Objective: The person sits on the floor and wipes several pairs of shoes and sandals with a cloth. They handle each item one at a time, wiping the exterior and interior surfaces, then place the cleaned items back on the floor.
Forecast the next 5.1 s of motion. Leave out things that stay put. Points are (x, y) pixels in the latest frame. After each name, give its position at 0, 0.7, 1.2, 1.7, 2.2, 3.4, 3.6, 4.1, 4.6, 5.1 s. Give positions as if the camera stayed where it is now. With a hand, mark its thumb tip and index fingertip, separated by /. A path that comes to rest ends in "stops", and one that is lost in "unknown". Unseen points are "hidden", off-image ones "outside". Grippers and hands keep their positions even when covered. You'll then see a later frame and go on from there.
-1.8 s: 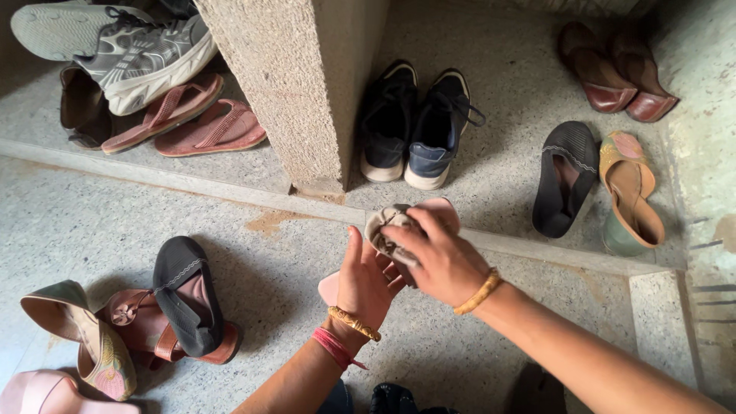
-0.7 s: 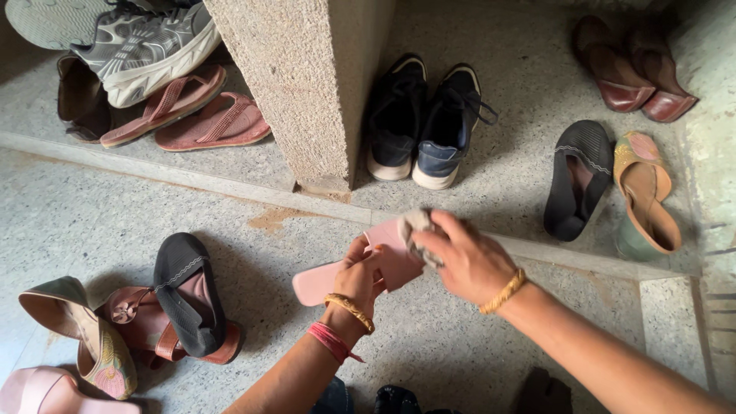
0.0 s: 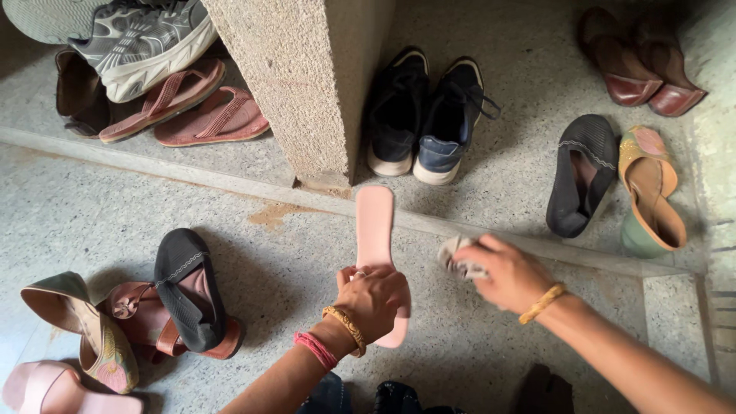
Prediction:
beige cloth: (462, 258) (492, 282) (506, 318) (500, 168) (445, 249) (345, 275) (353, 275) (397, 264) (450, 274) (410, 274)
pink slide sandal: (379, 265) (422, 283) (550, 238) (539, 131) (524, 160) stops
black knit flat shoe: (189, 291) (189, 291) (189, 291) (189, 291) (189, 291) (189, 291) (191, 294) (285, 286) (401, 292) (387, 293)
left hand: (393, 302)/(401, 290) (387, 326)/(399, 317) (456, 261)/(504, 234) (453, 241)/(465, 215) (442, 255)/(443, 205) (298, 299)/(277, 285) (254, 338)/(218, 315) (283, 331)/(293, 317) (351, 311)/(362, 292) (383, 324)/(411, 297)
right hand: (473, 276)/(452, 257) (478, 273)/(487, 259) (480, 290)/(469, 269) (504, 153)/(513, 127) (453, 229)/(445, 214) (350, 266)/(337, 248) (360, 263)/(349, 246) (406, 262)/(391, 238) (455, 271)/(453, 246) (437, 287)/(409, 281)

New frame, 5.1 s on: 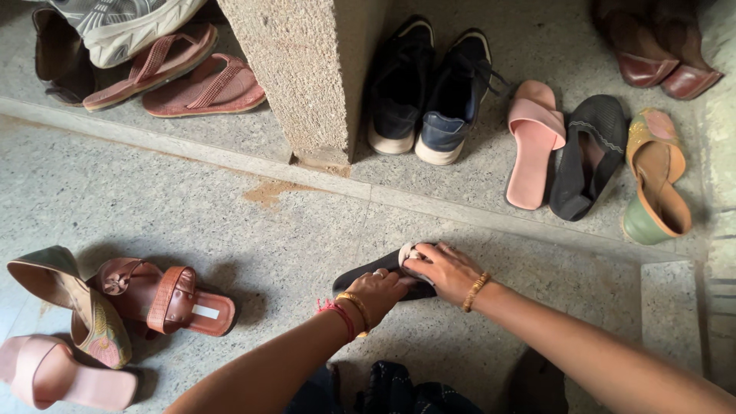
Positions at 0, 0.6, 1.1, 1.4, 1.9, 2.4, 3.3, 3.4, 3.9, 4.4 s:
beige cloth: (409, 258) (421, 260) (477, 251) (419, 271) (466, 247) (471, 246) (434, 245) (425, 247) (350, 216) (309, 219)
black knit flat shoe: (385, 276) (395, 276) (407, 274) (396, 273) (402, 271) (402, 271) (392, 250) stops
left hand: (380, 307)/(410, 281) (384, 309)/(408, 283) (385, 310)/(404, 286) (390, 305)/(401, 284) (388, 307)/(406, 276) (386, 308)/(404, 277) (373, 263)/(383, 252) (379, 257)/(381, 242) (354, 236)/(359, 212) (330, 235)/(342, 222)
right hand: (436, 271)/(408, 265) (436, 273)/(414, 259) (487, 267)/(468, 249) (436, 281)/(412, 267) (479, 265)/(462, 243) (477, 262)/(461, 243) (440, 247)/(441, 224) (427, 245)/(432, 226) (426, 289)/(409, 254) (441, 280)/(411, 261)

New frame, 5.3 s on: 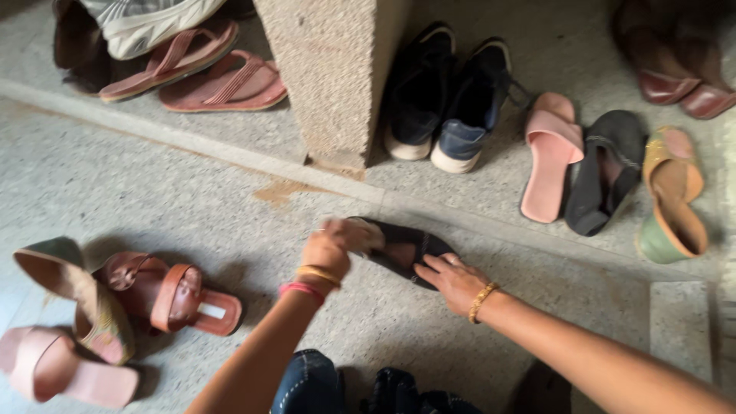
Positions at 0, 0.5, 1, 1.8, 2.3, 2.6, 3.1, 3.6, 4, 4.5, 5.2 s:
beige cloth: (359, 236) (358, 199) (360, 192) (381, 208) (370, 215) (361, 236) (384, 240) (439, 246) (456, 267) (434, 268) (393, 320)
black knit flat shoe: (403, 251) (398, 251) (471, 257) (593, 157) stops
brown leather sandal: (170, 293) (170, 293) (170, 293) (170, 293) (170, 293) (170, 293) (192, 296) (383, 281) (389, 278) (382, 283) (392, 280)
left hand: (339, 243)/(358, 232) (346, 214)/(354, 186) (345, 210)/(353, 180) (372, 228)/(377, 194) (373, 250)/(357, 203) (275, 265)/(245, 241) (224, 281)/(203, 271) (368, 299)/(385, 271) (359, 318)/(368, 296) (354, 344)/(361, 304) (355, 348)/(360, 311)
right hand: (450, 287)/(420, 266) (392, 271)/(389, 271) (517, 248)/(499, 259) (482, 208)/(478, 196) (361, 213)/(352, 190) (350, 226)/(344, 209) (373, 230)/(366, 213) (431, 238)/(426, 219) (447, 265)/(454, 238) (423, 273)/(415, 256) (407, 335)/(403, 329)

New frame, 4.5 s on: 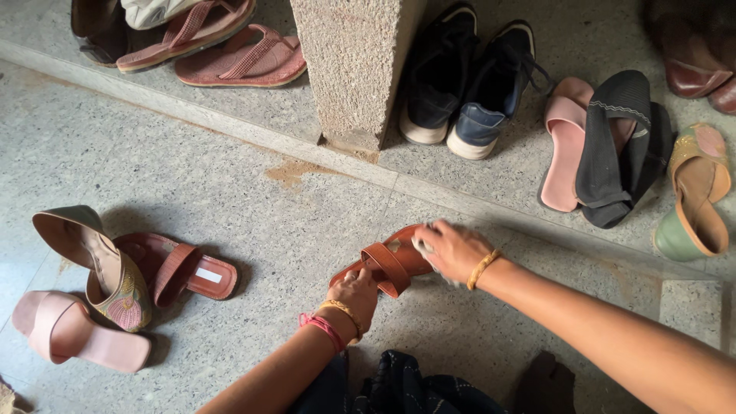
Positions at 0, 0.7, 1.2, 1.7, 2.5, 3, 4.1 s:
beige cloth: (443, 251) (398, 300) (454, 302) (552, 322) (578, 205) (548, 206) (346, 222)
brown leather sandal: (389, 263) (398, 261) (407, 265) (448, 270) (565, 104) (559, 117) (559, 117)
left hand: (357, 321)/(366, 283) (358, 325)/(365, 290) (380, 285)/(402, 245) (457, 276)/(461, 246) (544, 176)/(553, 132) (514, 193)/(522, 156) (264, 247)/(250, 229)
right hand: (431, 255)/(424, 238) (412, 315)/(407, 310) (448, 303)/(436, 279) (533, 318)/(532, 297) (574, 203)/(585, 158) (542, 200)/(548, 170) (336, 215)/(330, 201)

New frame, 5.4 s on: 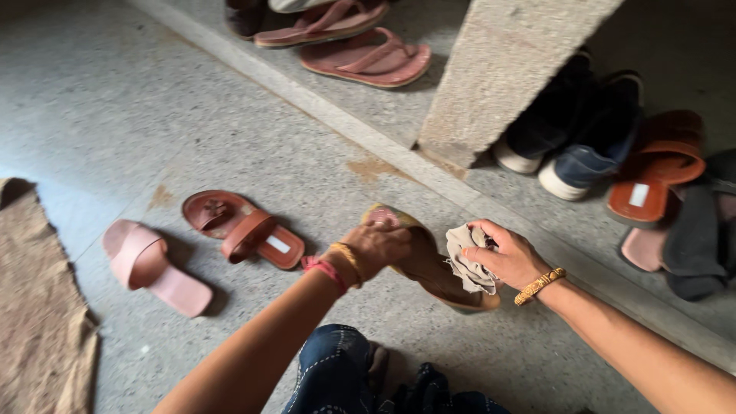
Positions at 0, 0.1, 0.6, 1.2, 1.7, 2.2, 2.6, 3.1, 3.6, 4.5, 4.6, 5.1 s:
beige cloth: (471, 258) (487, 265) (482, 261) (425, 256) (412, 226) (457, 216) (517, 243) (531, 250) (523, 243) (296, 221) (299, 222) (336, 223)
green and yellow embroidered shoe: (428, 260) (454, 266) (465, 268) (459, 266) (461, 274) (588, 213) (714, 174) (690, 195) stops
brown leather sandal: (244, 230) (244, 230) (244, 230) (244, 230) (244, 230) (244, 230) (244, 230) (244, 230) (244, 230) (244, 219) (248, 218) (311, 223)
left hand: (390, 253)/(403, 251) (416, 257)/(429, 255) (470, 264)/(458, 251) (428, 253)/(409, 233) (412, 237)/(419, 210) (457, 213)/(448, 189) (517, 240)/(511, 211) (533, 250)/(522, 220) (505, 252)/(491, 226) (233, 238)/(210, 222) (238, 239)/(221, 222) (301, 232)/(298, 207)
right hand: (465, 252)/(465, 231) (480, 261)/(479, 241) (484, 271)/(485, 244) (489, 335)/(486, 323) (517, 343)/(513, 345) (625, 310)/(632, 323) (706, 250)/(726, 233) (605, 269)/(627, 224) (510, 257)/(511, 224) (286, 236)/(289, 206) (288, 237)/(294, 207) (339, 245)/(328, 196)

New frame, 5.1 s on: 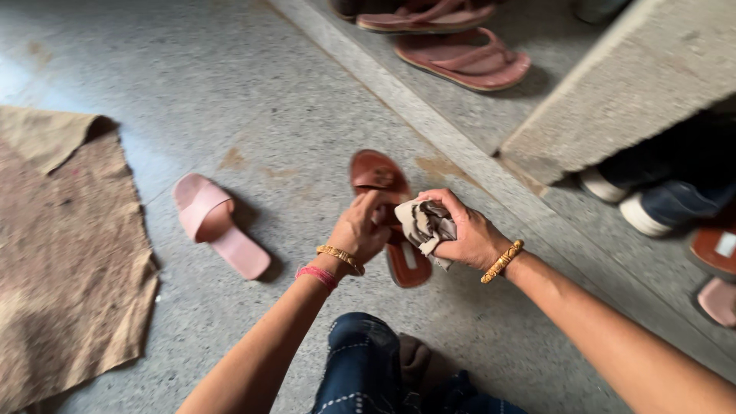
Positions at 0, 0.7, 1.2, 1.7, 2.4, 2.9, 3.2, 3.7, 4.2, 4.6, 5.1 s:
beige cloth: (425, 225) (527, 259) (439, 223) (397, 213) (464, 192) (532, 232) (536, 240) (538, 246) (547, 251) (592, 275) (630, 301)
brown leather sandal: (390, 219) (514, 256) stops
pink slide sandal: (220, 225) (220, 225) (220, 225) (228, 216) (405, 210) (421, 224) (421, 224) (429, 226) (445, 237) (510, 244) (592, 304)
left hand: (384, 226)/(387, 201) (474, 282)/(480, 256) (322, 199)/(312, 197) (203, 193)/(210, 199) (399, 175)/(401, 182) (421, 230)/(394, 214) (416, 239)/(403, 201) (423, 228)/(412, 189) (457, 237)/(433, 198) (515, 258)/(504, 210) (599, 313)/(608, 259)
right hand: (426, 247)/(422, 197) (520, 281)/(526, 234) (433, 244)/(432, 198) (392, 231)/(393, 188) (451, 205)/(459, 178) (519, 243)/(526, 216) (526, 253)/(534, 226) (528, 259)/(538, 230) (538, 268)/(549, 227) (587, 297)/(591, 244) (638, 333)/(635, 293)

